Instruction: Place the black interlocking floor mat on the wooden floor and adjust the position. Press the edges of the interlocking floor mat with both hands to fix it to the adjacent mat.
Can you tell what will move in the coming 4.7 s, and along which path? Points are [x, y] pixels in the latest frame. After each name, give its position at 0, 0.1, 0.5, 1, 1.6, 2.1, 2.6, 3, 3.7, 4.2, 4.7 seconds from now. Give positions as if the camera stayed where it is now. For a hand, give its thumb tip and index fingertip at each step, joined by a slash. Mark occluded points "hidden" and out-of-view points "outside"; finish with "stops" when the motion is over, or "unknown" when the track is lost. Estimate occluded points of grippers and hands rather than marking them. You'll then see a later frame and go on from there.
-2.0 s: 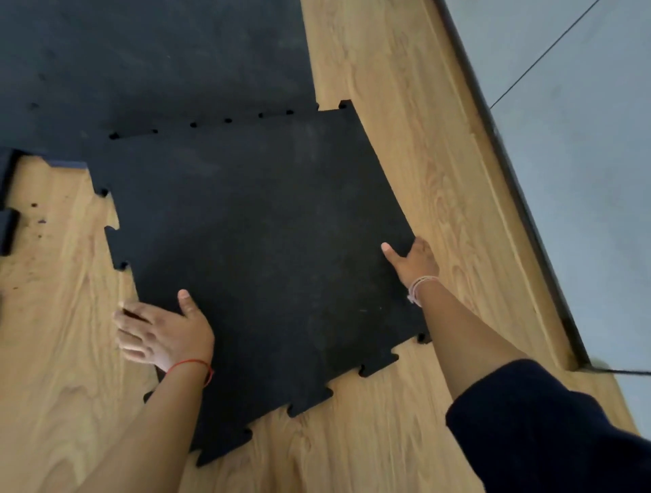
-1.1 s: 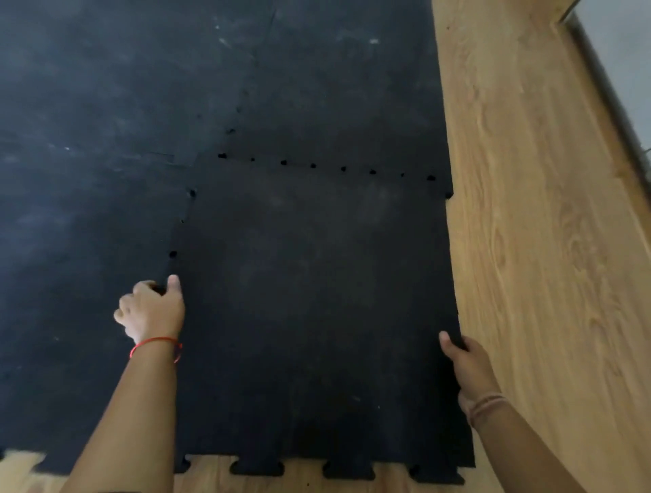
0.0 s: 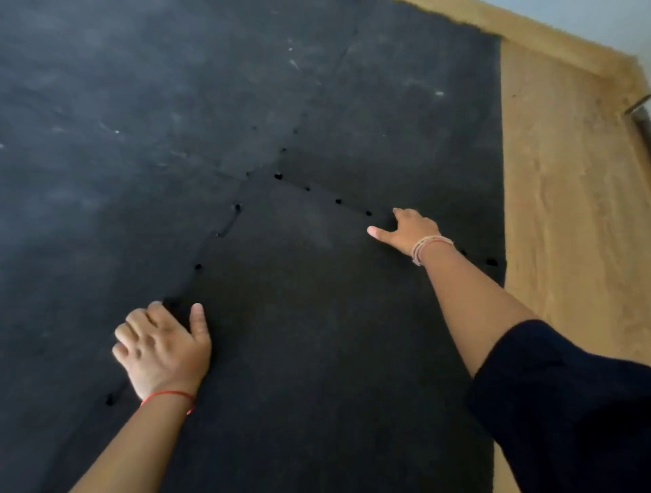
black interlocking floor mat: [320, 341] [322, 344] [312, 366] [302, 370] [308, 384] [349, 382] [350, 349] [341, 368] [336, 370] [294, 344] [309, 351]
left hand: [195, 308]/[155, 318] [193, 308]/[155, 317] [183, 324]/[147, 334] [183, 325]/[141, 328] [220, 287]/[183, 286] [222, 283]/[196, 280] [199, 278]/[196, 282] [226, 286]/[197, 267] [129, 461]/[45, 475] [103, 474]/[41, 486] [141, 426]/[93, 418]
right hand: [369, 224]/[397, 210] [362, 225]/[393, 216] [368, 240]/[400, 242] [365, 244]/[386, 243] [457, 360]/[489, 394] unknown

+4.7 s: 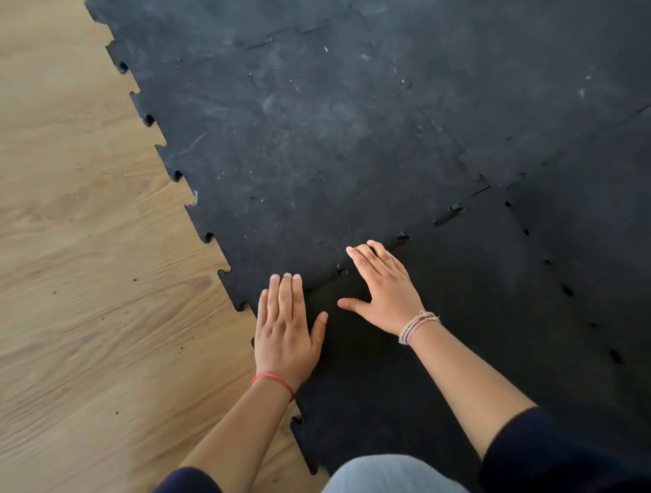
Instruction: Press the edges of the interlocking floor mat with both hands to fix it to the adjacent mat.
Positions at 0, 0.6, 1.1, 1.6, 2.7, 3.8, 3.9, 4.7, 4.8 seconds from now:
black interlocking floor mat: [478, 361] [479, 348] [474, 351] [476, 353] [477, 353] [460, 368] [456, 366] [446, 352] [447, 348]
left hand: [321, 310]/[293, 280] [316, 314]/[290, 284] [313, 321]/[287, 288] [315, 318]/[290, 288] [319, 322]/[293, 286] [410, 278]/[390, 250] [430, 271]/[422, 231] [451, 261]/[451, 220] [465, 253]/[467, 215]
right hand: [336, 297]/[348, 243] [333, 317]/[348, 240] [328, 323]/[349, 246] [327, 324]/[341, 247] [335, 329]/[357, 261] [408, 283]/[439, 228] [438, 263]/[472, 220] [447, 262]/[508, 214] [453, 257]/[514, 213]

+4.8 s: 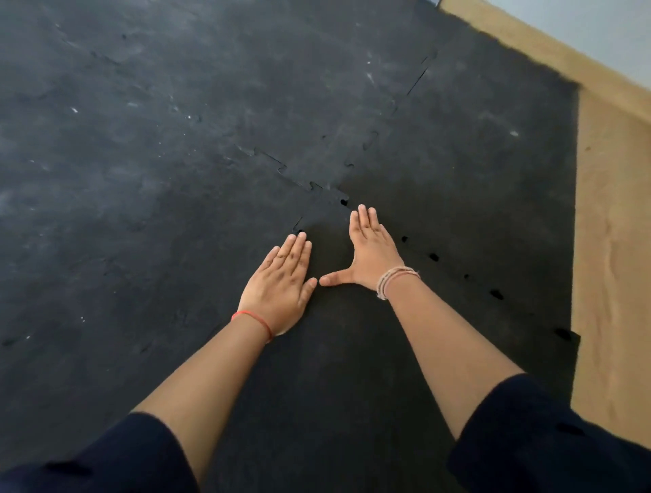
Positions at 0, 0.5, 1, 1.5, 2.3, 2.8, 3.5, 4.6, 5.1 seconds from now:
black interlocking floor mat: [351, 386] [344, 384] [368, 374] [365, 372] [363, 378] [358, 365] [359, 369] [367, 366] [388, 356]
left hand: [315, 277]/[307, 232] [318, 276]/[312, 233] [341, 223]/[329, 194] [336, 227]/[329, 195] [325, 245]/[309, 211] [268, 288]/[246, 269] [338, 267]/[324, 225] [406, 268]/[398, 232] [472, 312]/[459, 271]
right hand: [318, 280]/[354, 208] [322, 273]/[357, 214] [350, 264]/[395, 235] [343, 268]/[381, 223] [333, 261]/[359, 220] [281, 258]/[294, 213] [347, 262]/[379, 225] [426, 298]/[458, 268] [476, 318]/[510, 294]

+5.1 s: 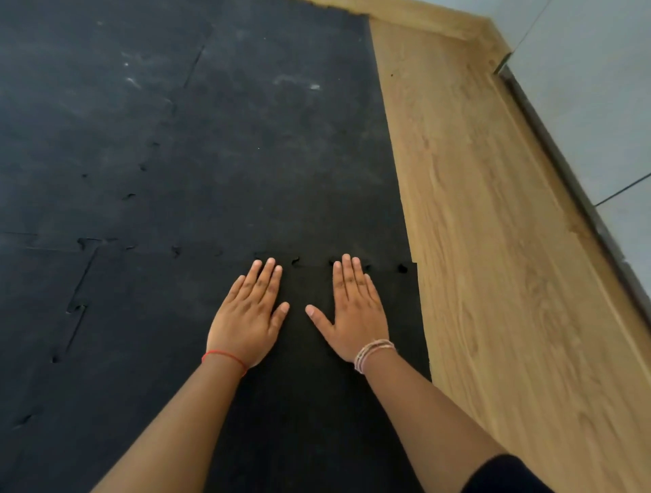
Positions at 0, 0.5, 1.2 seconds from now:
black interlocking floor mat: [224, 396] [229, 406] [224, 410]
left hand: [286, 306]/[278, 261] [307, 296]/[290, 256] [330, 295]/[316, 255]
right hand: [307, 303]/[339, 257] [346, 305]/[386, 262] [358, 305]/[397, 271]

